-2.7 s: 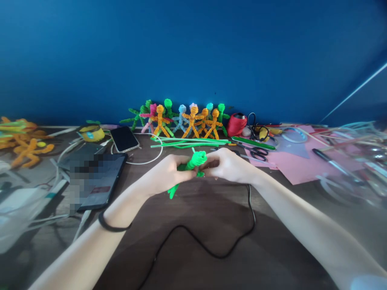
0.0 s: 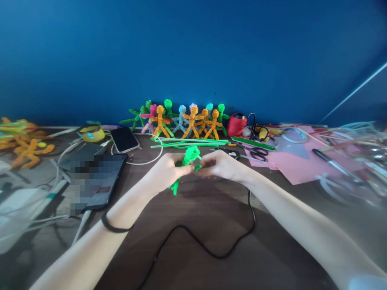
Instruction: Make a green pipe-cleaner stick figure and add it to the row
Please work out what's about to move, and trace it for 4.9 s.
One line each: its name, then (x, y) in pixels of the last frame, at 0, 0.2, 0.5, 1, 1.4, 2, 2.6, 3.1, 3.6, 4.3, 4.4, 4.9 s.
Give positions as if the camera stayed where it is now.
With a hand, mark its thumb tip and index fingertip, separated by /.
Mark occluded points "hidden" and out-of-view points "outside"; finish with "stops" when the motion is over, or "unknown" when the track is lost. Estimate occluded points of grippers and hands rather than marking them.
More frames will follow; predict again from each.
green pipe-cleaner stick figure: (184, 166) (187, 170) (184, 164) (189, 169) (190, 171) (192, 174) (184, 167) (183, 162) (186, 164) (187, 170) (186, 169) (180, 162)
left hand: (196, 168)/(197, 168) (199, 174)/(198, 176) (191, 165)/(191, 168) (194, 169)/(198, 172) (197, 176)/(203, 174) (198, 180)/(199, 180) (190, 168)/(185, 173) (192, 157)/(190, 160) (195, 164)/(194, 167) (195, 171)/(193, 175) (194, 170)/(190, 175) (188, 156)/(185, 162)
right hand: (197, 175)/(199, 176) (199, 175)/(196, 175) (199, 171)/(201, 171) (199, 176)/(200, 175) (200, 181)/(196, 176) (200, 176)/(200, 176) (195, 166)/(197, 170) (193, 165)/(202, 155) (197, 170)/(201, 169) (196, 165)/(200, 167) (195, 165)/(200, 168) (196, 167)/(195, 162)

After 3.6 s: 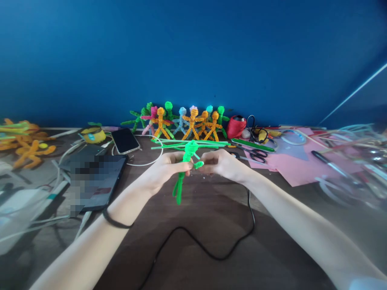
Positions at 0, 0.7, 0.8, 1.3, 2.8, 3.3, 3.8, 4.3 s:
left hand: (194, 166)/(193, 168) (194, 173)/(192, 176) (193, 172)/(190, 176) (187, 158)/(184, 164) (189, 166)/(188, 170) (191, 161)/(187, 167) (188, 157)/(186, 164) (191, 160)/(190, 168)
right hand: (196, 171)/(200, 171) (195, 167)/(199, 168) (194, 167)/(199, 169) (195, 168)/(195, 164) (194, 166)/(193, 169) (198, 158)/(196, 160) (195, 164)/(189, 167) (195, 168)/(193, 172)

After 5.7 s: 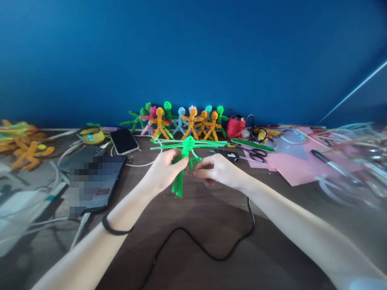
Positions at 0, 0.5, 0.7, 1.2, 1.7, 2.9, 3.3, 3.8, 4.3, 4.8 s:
green pipe-cleaner stick figure: (184, 163) (188, 168) (190, 172) (188, 167) (190, 167) (188, 161) (189, 159) (189, 160) (188, 164) (188, 168)
left hand: (190, 159)/(188, 164) (193, 168)/(194, 173) (193, 173)/(198, 174) (193, 167)/(195, 170) (192, 167)/(194, 171) (192, 156)/(194, 156) (192, 157)/(194, 152) (191, 157)/(194, 152) (193, 161)/(197, 157) (195, 166)/(196, 165)
right hand: (192, 175)/(195, 177) (197, 173)/(197, 173) (195, 171)/(195, 170) (193, 169)/(196, 163) (199, 165)/(199, 163) (200, 161)/(187, 159) (198, 165)/(189, 152) (194, 166)/(192, 147) (192, 172)/(194, 157) (195, 171)/(199, 170)

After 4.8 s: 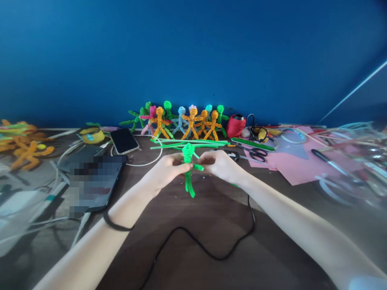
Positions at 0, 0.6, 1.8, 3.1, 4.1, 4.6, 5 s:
left hand: (195, 165)/(196, 164) (201, 174)/(201, 167) (192, 159)/(191, 158) (193, 160)/(194, 157) (197, 173)/(196, 169) (197, 171)/(198, 166) (197, 172)/(201, 166)
right hand: (195, 170)/(199, 170) (199, 168)/(199, 169) (194, 164)/(189, 162) (191, 168)/(196, 164) (195, 162)/(196, 166) (196, 159)/(200, 165) (198, 159)/(201, 162)

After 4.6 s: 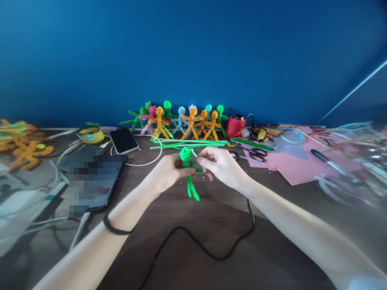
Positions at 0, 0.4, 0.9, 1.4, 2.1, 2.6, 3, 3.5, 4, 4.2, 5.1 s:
green pipe-cleaner stick figure: (188, 172) (189, 169) (188, 167) (185, 163) (185, 164) (185, 164) (188, 170) (188, 166) (190, 176) (192, 181) (185, 167)
left hand: (197, 171)/(198, 166) (197, 172)/(200, 166) (195, 168)/(195, 165) (188, 156)/(191, 156) (185, 159)/(189, 154) (187, 158)/(185, 154) (191, 164)/(189, 159) (189, 165)/(189, 158) (193, 171)/(193, 168) (195, 177)/(197, 170) (188, 163)/(183, 162)
right hand: (196, 159)/(199, 165) (198, 159)/(201, 162) (195, 168)/(188, 166) (193, 170)/(186, 163) (197, 173)/(184, 154) (195, 166)/(192, 152) (200, 169)/(197, 163) (195, 166)/(202, 168) (196, 168)/(201, 170) (194, 167)/(199, 171) (193, 168)/(190, 173)

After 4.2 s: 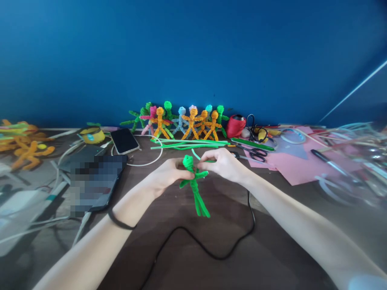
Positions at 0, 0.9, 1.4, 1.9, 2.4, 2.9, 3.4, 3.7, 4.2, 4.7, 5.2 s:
green pipe-cleaner stick figure: (193, 180) (186, 167) (187, 164) (190, 167) (193, 178) (189, 173) (186, 167) (187, 164) (191, 168) (190, 170) (189, 173)
left hand: (196, 177)/(197, 170) (189, 163)/(184, 162) (189, 159)/(183, 158) (190, 161)/(187, 158) (196, 175)/(195, 171) (192, 170)/(186, 169) (187, 162)/(185, 160) (189, 159)/(185, 158) (191, 161)/(190, 159) (195, 168)/(194, 164) (195, 169)/(192, 172)
right hand: (195, 166)/(200, 170) (194, 167)/(191, 173) (196, 167)/(191, 169) (195, 173)/(199, 173) (200, 175)/(199, 176) (198, 167)/(202, 169) (196, 168)/(195, 169) (196, 166)/(196, 168) (194, 169)/(199, 171) (196, 171)/(198, 175) (196, 175)/(198, 177)

